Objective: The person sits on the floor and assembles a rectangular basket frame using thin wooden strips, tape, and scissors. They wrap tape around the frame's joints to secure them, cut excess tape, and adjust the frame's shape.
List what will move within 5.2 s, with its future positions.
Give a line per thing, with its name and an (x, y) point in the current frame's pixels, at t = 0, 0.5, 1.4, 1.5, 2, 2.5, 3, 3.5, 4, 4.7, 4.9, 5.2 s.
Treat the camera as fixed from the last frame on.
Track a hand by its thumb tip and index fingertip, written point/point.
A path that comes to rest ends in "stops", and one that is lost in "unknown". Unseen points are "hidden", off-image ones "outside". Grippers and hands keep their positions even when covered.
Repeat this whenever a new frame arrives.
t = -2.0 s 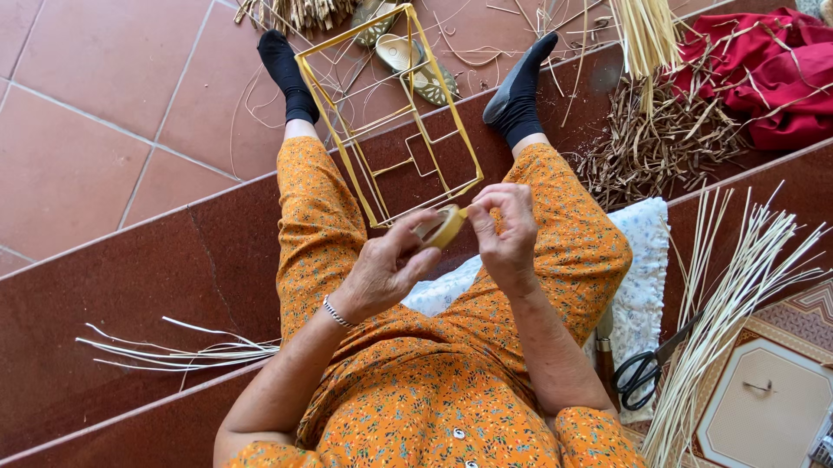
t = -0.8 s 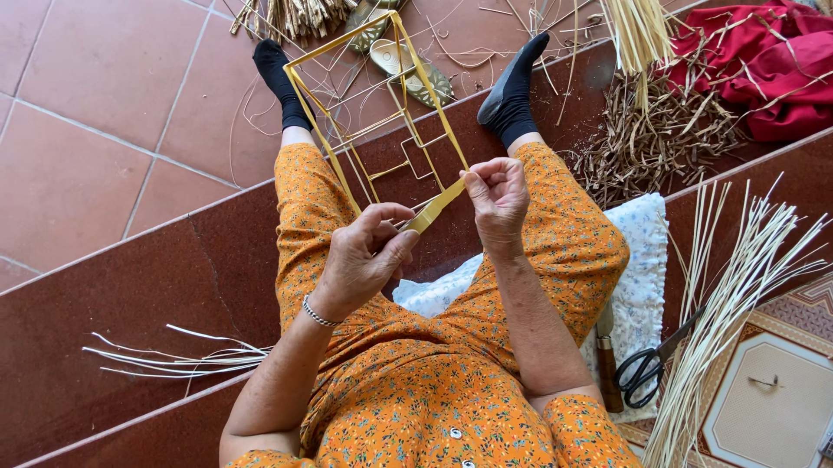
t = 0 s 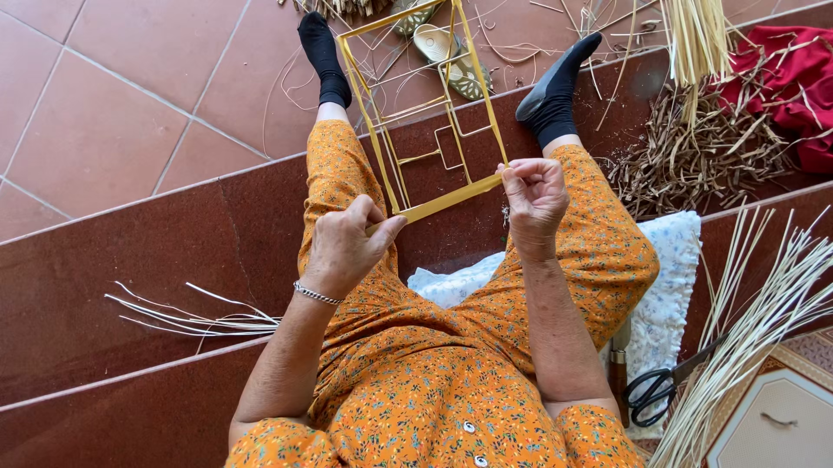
yellow rectangular basket frame: (423, 110) (424, 103) (430, 110) (432, 110) (437, 113) (440, 111) (441, 115) (448, 120) (455, 126) (449, 125) (436, 119) (425, 123)
large black scissors: (674, 378) (674, 378) (674, 378) (674, 378) (674, 378) (674, 378) (674, 378) (674, 378) (674, 378) (691, 389) (703, 399) (616, 353)
left hand: (402, 223)/(378, 228) (397, 215)/(403, 205) (432, 221)/(421, 221) (437, 223)/(425, 223) (454, 223)/(438, 225) (453, 219)/(437, 221) (458, 224)/(444, 226) (457, 223)/(449, 224) (447, 224)/(431, 226) (425, 237)/(426, 222) (433, 232)/(434, 220) (427, 237)/(422, 233)
right hand: (505, 169)/(518, 171) (499, 174)/(496, 171) (491, 193)/(486, 190) (492, 186)/(486, 186) (513, 172)/(501, 179) (483, 191)/(462, 185) (524, 162)/(511, 157) (465, 204)/(441, 197) (654, 297)/(650, 292) (667, 396)/(690, 404) (686, 409)/(694, 406) (656, 413)/(599, 329)

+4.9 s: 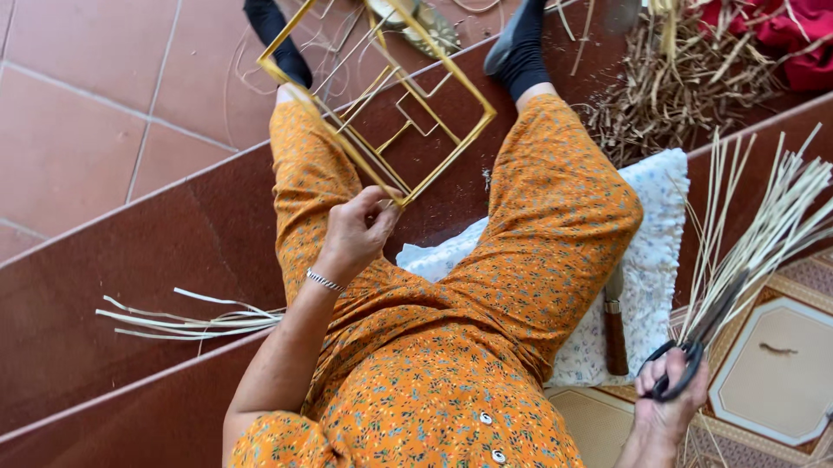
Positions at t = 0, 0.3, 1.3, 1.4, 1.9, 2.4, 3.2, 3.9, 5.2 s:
yellow rectangular basket frame: (375, 85) (360, 91) (342, 99) (341, 95) (341, 95) (341, 95) (341, 95) (341, 95) (373, 87)
large black scissors: (692, 344) (600, 313) (455, 256) (456, 257) (686, 285) (654, 312) (663, 298) stops
left hand: (398, 208)/(398, 195) (393, 215)/(388, 211) (398, 222)/(395, 218) (398, 226)/(397, 224) (401, 244)/(395, 239) (394, 236)/(390, 237) (361, 240)/(359, 227) (336, 236)/(323, 193) (374, 132)/(367, 136)
right hand: (677, 355)/(686, 350) (640, 369)/(582, 288) (460, 288)/(459, 244) (463, 296)/(461, 248) (663, 280)/(677, 276) (638, 316)/(670, 312) (372, 236)/(362, 225) (376, 148)/(388, 149) (414, 54)/(420, 43)

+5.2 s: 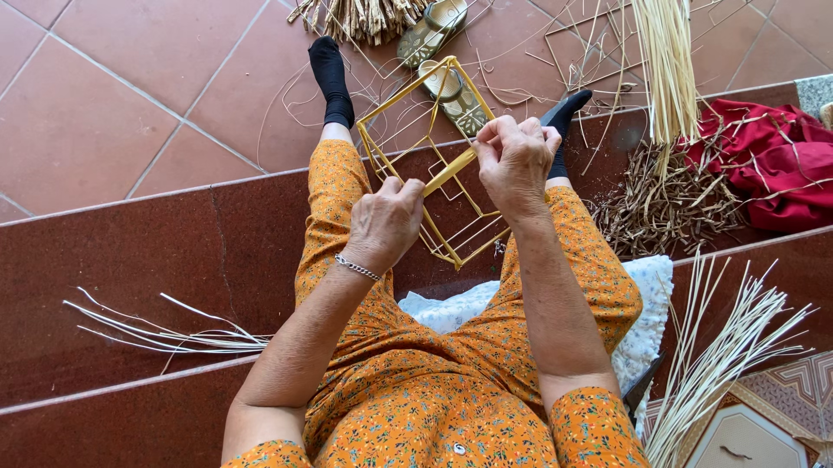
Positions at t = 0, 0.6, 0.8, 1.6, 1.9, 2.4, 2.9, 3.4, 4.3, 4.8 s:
yellow rectangular basket frame: (445, 159) (442, 163) (442, 162) (443, 160) (442, 161) (444, 157) (474, 161) (432, 163) (433, 151) (424, 160)
large black scissors: (640, 387) (640, 387) (640, 387) (640, 387) (640, 387) (640, 387) (640, 387) (613, 394) (623, 356) (467, 282)
left hand: (424, 192)/(414, 193) (427, 187)/(415, 188) (428, 191)/(414, 188) (418, 185)/(415, 188) (421, 188)/(417, 194) (422, 193)/(427, 190) (417, 194)/(415, 192) (388, 197)/(396, 196) (396, 195)/(397, 189) (391, 203)/(392, 200)
right hand: (477, 141)/(486, 134) (471, 147)/(472, 144) (464, 149)/(468, 155) (467, 153)/(459, 152) (466, 156)/(460, 154) (467, 154)/(458, 142) (545, 229)/(550, 222) (599, 396)/(615, 403) (613, 387)/(630, 341) (518, 305)/(493, 310)

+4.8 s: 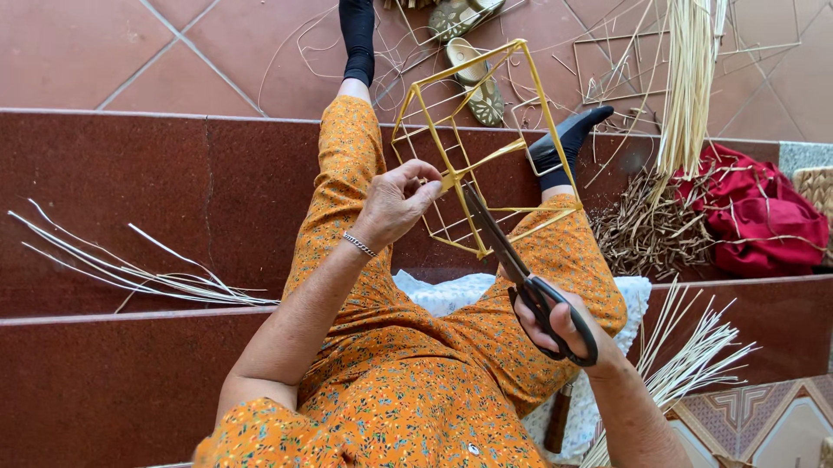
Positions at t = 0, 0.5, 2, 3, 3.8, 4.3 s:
yellow rectangular basket frame: (482, 149) (476, 154) (501, 154) (486, 148) (536, 127) (488, 76)
roll of yellow tape: hidden hidden (439, 233) (421, 210) (431, 228) (436, 183)
large black scissors: (523, 279) (510, 279) (602, 417) (635, 398) stops
left hand: (437, 186)/(437, 183) (443, 189)/(441, 186) (454, 197)/(451, 197) (434, 173)/(432, 169) (439, 210)/(436, 210) (446, 143)/(442, 143)
right hand: (565, 309)/(518, 309) (556, 308)/(503, 287) (581, 418)/(607, 424) (490, 227)/(491, 217) (548, 164)/(532, 160) (520, 154)/(518, 138)

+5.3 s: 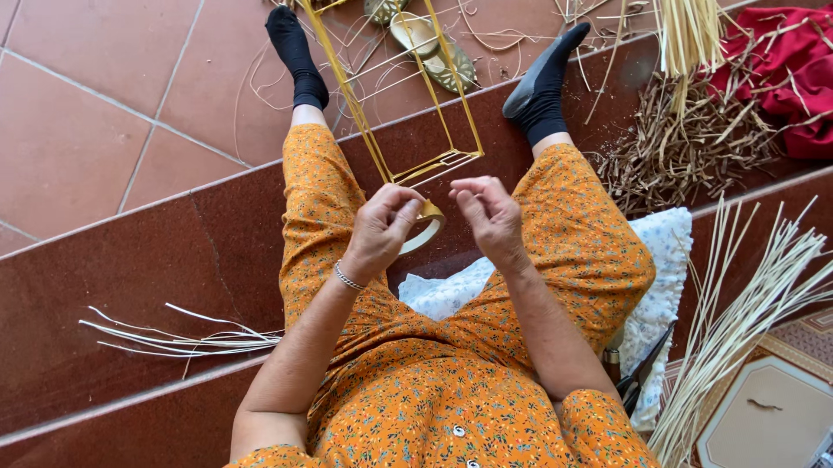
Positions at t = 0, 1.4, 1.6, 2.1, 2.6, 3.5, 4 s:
roll of yellow tape: (415, 227) (435, 208) (442, 200) (381, 221) (376, 201) hidden hidden
left hand: (420, 205)/(421, 204) (450, 206)/(449, 199) (447, 218)/(447, 208) (404, 213)/(388, 223) (393, 199)/(379, 190) (404, 198)/(399, 196) (405, 198)/(398, 196)
right hand: (463, 194)/(459, 189) (485, 160)/(499, 162) (486, 158)/(498, 139) (482, 156)/(491, 151) (479, 158)/(478, 157) (479, 158)/(479, 138) (458, 165)/(449, 164)

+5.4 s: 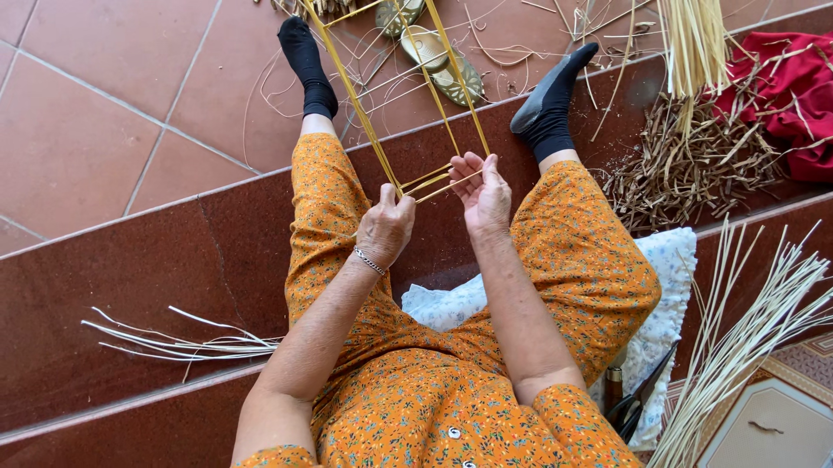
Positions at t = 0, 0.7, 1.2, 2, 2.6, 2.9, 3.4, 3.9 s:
yellow rectangular basket frame: (397, 85) (397, 81) (398, 81) (380, 57) (381, 56) (372, 62) (397, 74) (399, 76)
large black scissors: (638, 398) (638, 398) (638, 398) (652, 397) (644, 392) (641, 392) (649, 420) (542, 331)
left hand: (410, 203)/(401, 208) (414, 205)/(411, 202) (410, 204)/(401, 209) (405, 201)/(399, 198) (409, 194)/(407, 190) (406, 193)/(407, 188) (405, 187)/(404, 178) (409, 196)/(404, 193)
right hand: (492, 158)/(466, 159) (474, 160)/(453, 164) (476, 166)/(456, 167) (595, 378)/(610, 375) (603, 398)/(639, 400) (621, 404)/(644, 396) (640, 401)/(671, 406) (567, 360)/(537, 297)

